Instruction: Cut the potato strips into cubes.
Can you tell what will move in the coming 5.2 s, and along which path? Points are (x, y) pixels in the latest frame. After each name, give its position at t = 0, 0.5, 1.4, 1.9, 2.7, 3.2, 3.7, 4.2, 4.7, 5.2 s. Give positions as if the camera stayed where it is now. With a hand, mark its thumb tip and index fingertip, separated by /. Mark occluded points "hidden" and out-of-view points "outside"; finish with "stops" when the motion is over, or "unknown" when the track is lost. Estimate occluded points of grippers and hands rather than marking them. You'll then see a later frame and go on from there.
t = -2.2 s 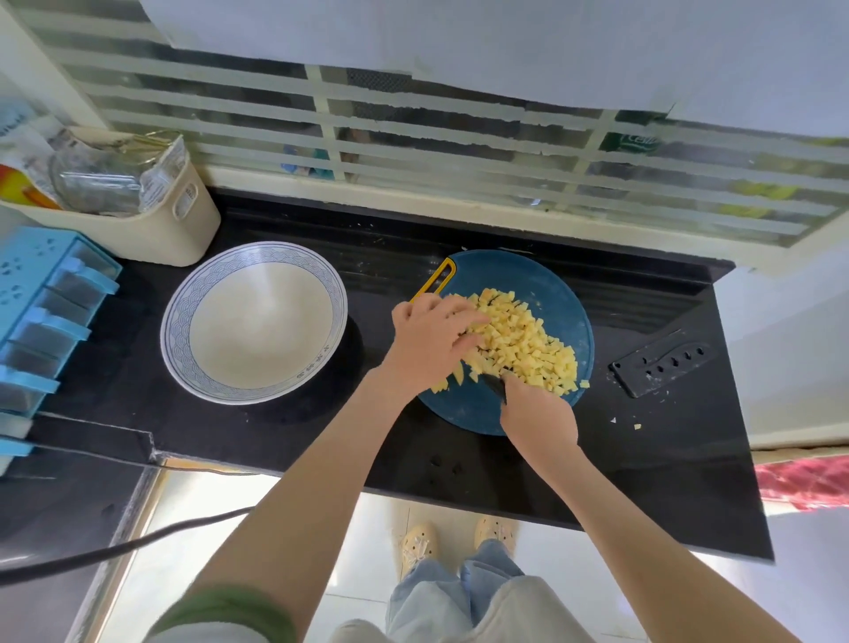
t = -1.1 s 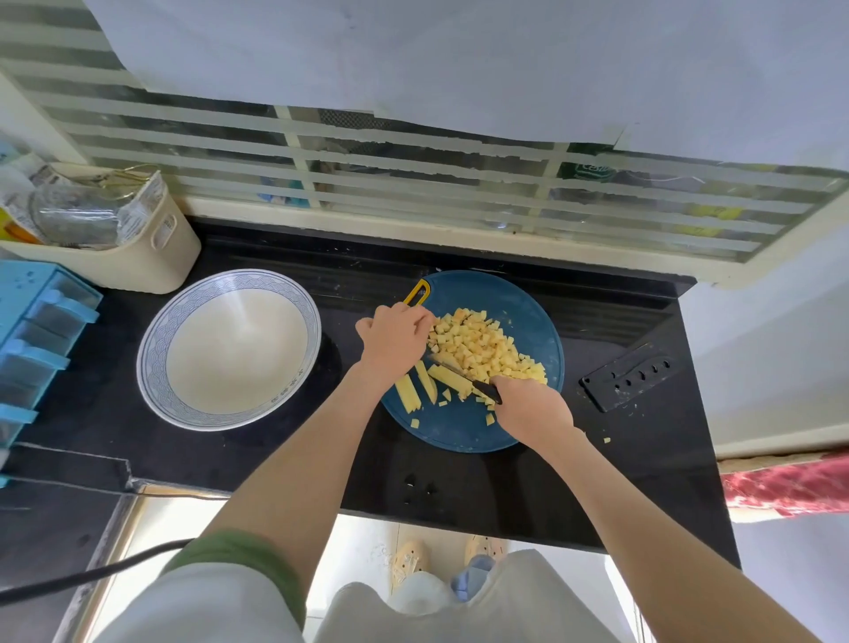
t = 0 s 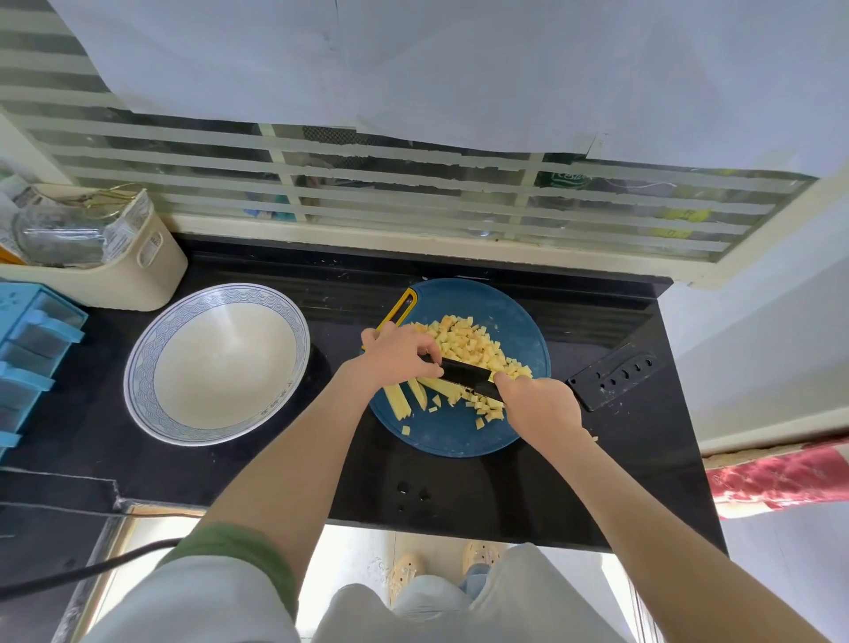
black kitchen knife: (468, 377) (497, 349) (473, 336) (463, 334) (454, 341) (455, 343) (443, 355) (441, 358) (442, 371) (440, 365)
small bunch of potato strips: (443, 387) (443, 387) (419, 355) (406, 337) hidden hidden (390, 364) stops
left hand: (444, 363)/(439, 362) (449, 320)/(452, 323) (450, 379)/(450, 364) (409, 339)/(402, 339) (435, 362)/(418, 348) (418, 337)/(412, 343) (397, 351)/(387, 341) (407, 378)/(378, 381) (397, 391)/(388, 389) (393, 400)/(392, 406)
right hand: (514, 392)/(507, 378) (551, 388)/(542, 373) (525, 378)/(523, 370) (490, 367)/(487, 370) (480, 376)/(477, 374) (480, 375)/(477, 375) (464, 381)/(463, 376) (460, 386)/(459, 382) (461, 398)/(460, 396) (462, 406)/(460, 411)

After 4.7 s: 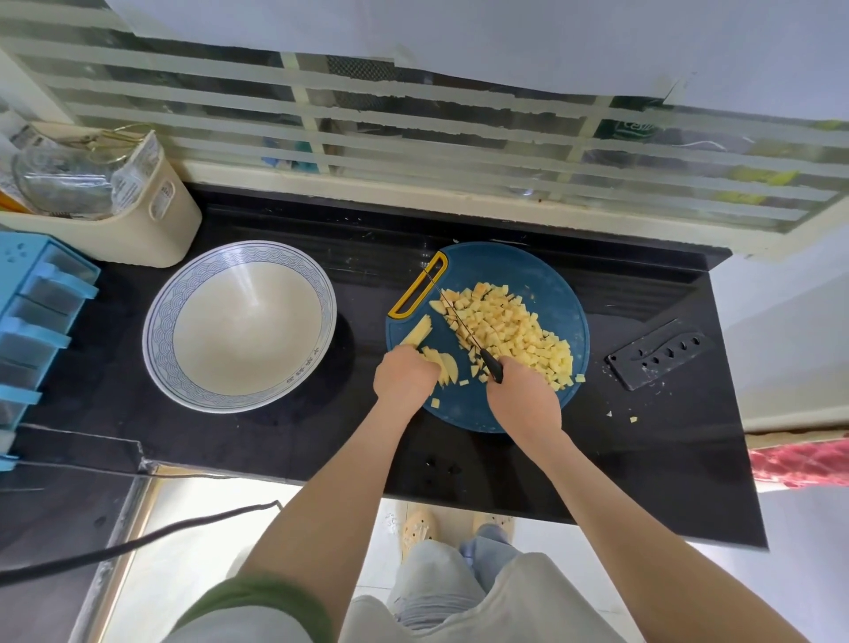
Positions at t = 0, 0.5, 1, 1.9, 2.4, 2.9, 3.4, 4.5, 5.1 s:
black kitchen knife: (476, 343) (474, 338) (469, 344) (456, 285) (438, 282) (440, 301) (454, 324) (440, 329) (454, 338)
larger bunch of potato strips: (439, 366) (438, 371) (439, 370) (442, 363) (437, 356) (416, 365) (430, 374) (425, 361) (430, 360)
left hand: (427, 363)/(417, 360) (422, 372)/(422, 378) (430, 371)/(421, 380) (429, 331)/(432, 332) (434, 344)/(430, 349) (406, 365)/(400, 372) (427, 386)/(425, 393) (431, 373)/(420, 378) (434, 378)/(413, 362)
right hand: (496, 373)/(494, 371) (497, 382)/(494, 387) (490, 395)/(485, 403) (443, 328)/(452, 355) (439, 338)/(446, 346) (448, 353)/(454, 365) (457, 361)/(471, 384) (458, 381)/(443, 373) (474, 384)/(467, 388)

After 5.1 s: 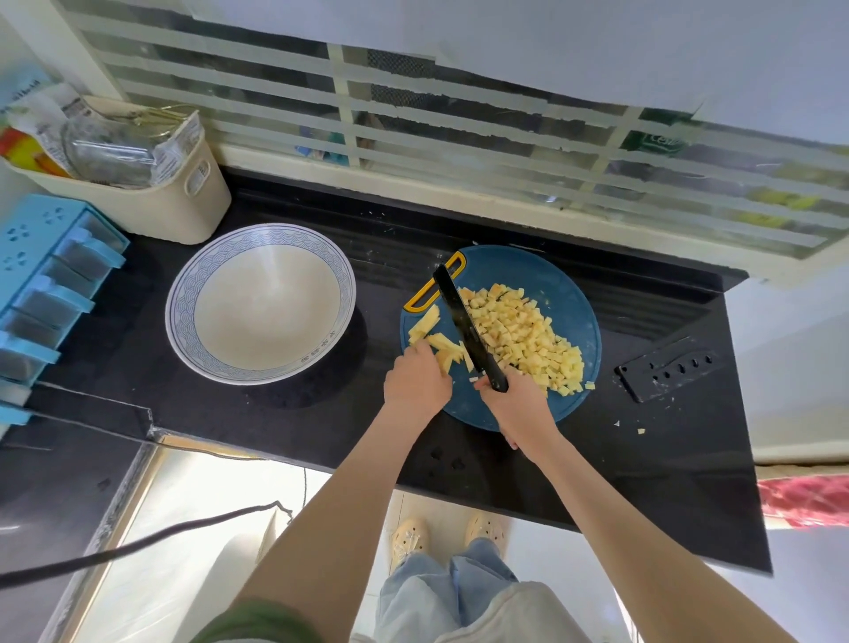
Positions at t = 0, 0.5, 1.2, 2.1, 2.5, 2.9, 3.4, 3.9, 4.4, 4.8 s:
black kitchen knife: (468, 331) (491, 335) (505, 328) (477, 358) (499, 344) (482, 347) (488, 341) (480, 356) (475, 353) (471, 360)
larger bunch of potato strips: (444, 350) (446, 348) (455, 339) (447, 341) (455, 343) (453, 359) (468, 360) (457, 362) stops
left hand: (445, 370)/(425, 354) (440, 365)/(418, 361) (476, 347)/(428, 332) (453, 345)/(427, 327) (472, 347)/(433, 326) (458, 363)/(441, 339) (477, 370)/(460, 334) (458, 381)/(447, 343) (460, 368)/(451, 340) (459, 370)/(451, 341)
right hand: (485, 379)/(477, 383) (502, 384)/(497, 391) (515, 374)/(515, 390) (485, 416)/(479, 404) (506, 395)/(507, 385) (493, 400)/(494, 398) (507, 398)/(510, 392) (498, 407)/(493, 406) (492, 404)/(485, 407) (493, 418)/(483, 414)

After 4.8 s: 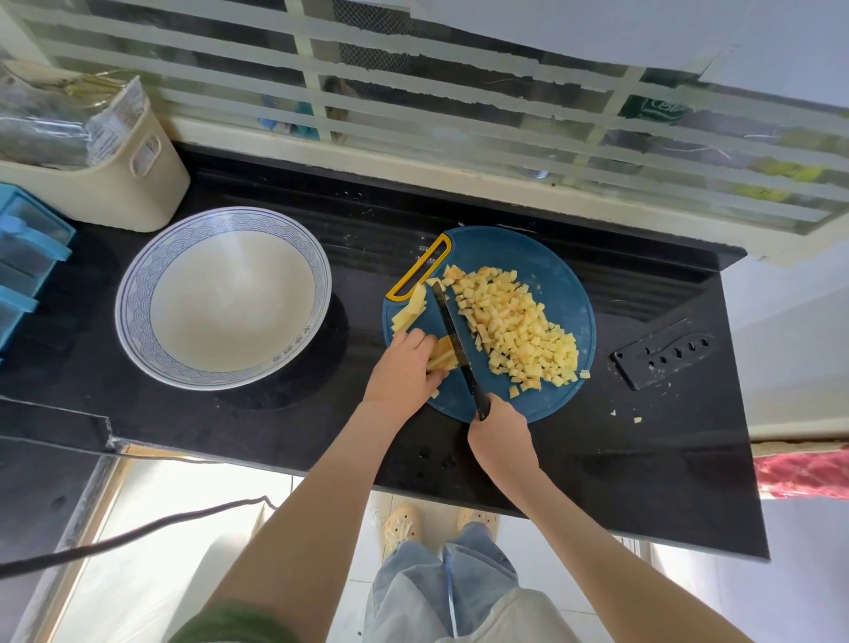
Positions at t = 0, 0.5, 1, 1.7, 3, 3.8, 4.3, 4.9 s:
black kitchen knife: (459, 351) (463, 329) (462, 344) (467, 327) (470, 326) (458, 354) (452, 357) (454, 334)
larger bunch of potato strips: (443, 355) (444, 356) (451, 356) (444, 358) (446, 362) (447, 366) (444, 364) (446, 373)
left hand: (447, 363)/(437, 332) (447, 365)/(439, 333) (457, 360)/(445, 335) (453, 377)/(439, 332) (448, 365)/(445, 337) (440, 359)/(436, 345) (437, 359)/(433, 349) (441, 369)/(440, 352)
right hand: (484, 413)/(473, 409) (479, 384)/(470, 384) (482, 400)/(472, 402) (483, 380)/(476, 384) (492, 386)/(485, 385) (479, 410)/(467, 417) (473, 418)/(463, 413) (471, 387)/(466, 388)

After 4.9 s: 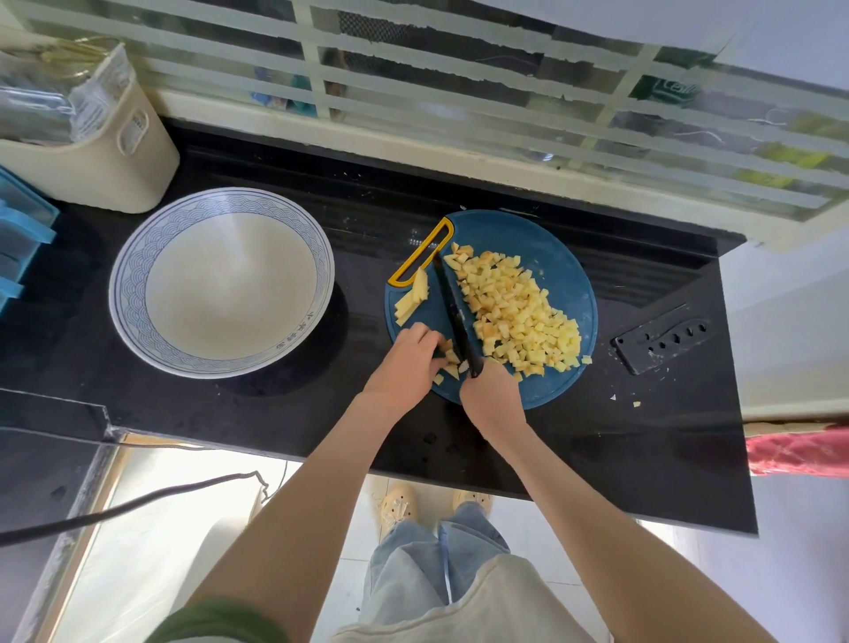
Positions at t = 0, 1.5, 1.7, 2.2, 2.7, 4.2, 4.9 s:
black kitchen knife: (458, 320) (507, 312) (560, 312) (565, 318) (567, 294) (462, 297) (466, 310)
small bunch of potato strips: (413, 297) (413, 297) (413, 297) (413, 297) hidden (424, 288) (438, 312)
left hand: (445, 355)/(443, 338) (467, 355)/(461, 333) (454, 311)/(451, 297) (540, 295)/(551, 292) (457, 266)/(453, 240) (423, 289)/(408, 278) (434, 321)/(428, 298)
right hand: (475, 373)/(469, 374) (534, 365)/(527, 369) (573, 337)/(574, 342) (604, 339)/(603, 318) (585, 341)/(582, 338) (466, 348)/(466, 356) (472, 352)/(475, 346)

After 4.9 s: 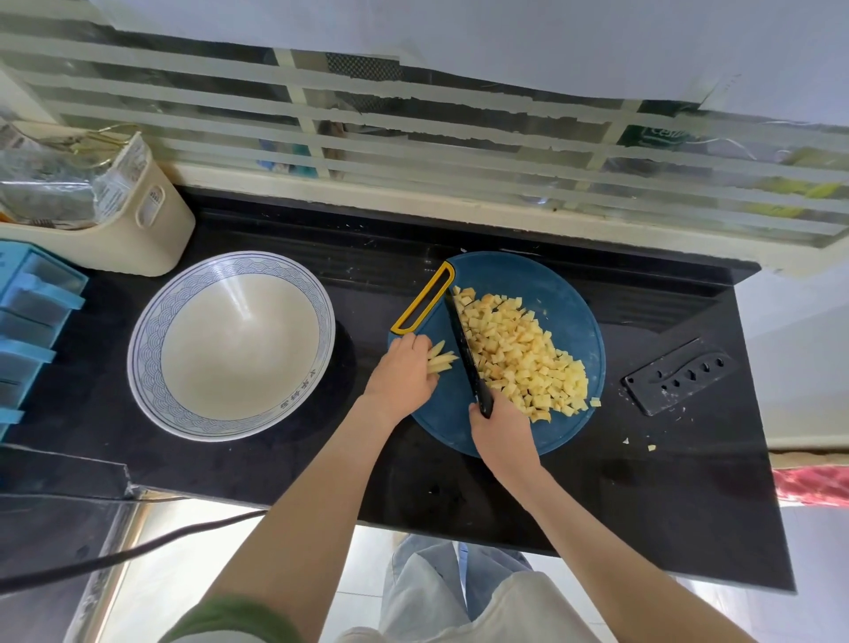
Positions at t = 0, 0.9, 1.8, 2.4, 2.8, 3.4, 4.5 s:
black kitchen knife: (468, 357) (459, 350) (450, 356) (445, 356) (456, 328) (440, 350) (433, 343)
small bunch of potato strips: (440, 358) (439, 361) (440, 356) (437, 360) (437, 359) (430, 360) (424, 364)
left hand: (437, 368)/(431, 344) (438, 365)/(436, 343) (424, 379)/(436, 349) (419, 377)/(431, 346) (426, 381)/(430, 360) (418, 353)/(419, 351) (408, 355)/(409, 352)
right hand: (475, 399)/(479, 391) (471, 397)/(471, 413) (458, 399)/(464, 411) (458, 402)/(462, 411) (458, 374)/(465, 387) (453, 395)/(460, 423) (451, 394)/(452, 417)

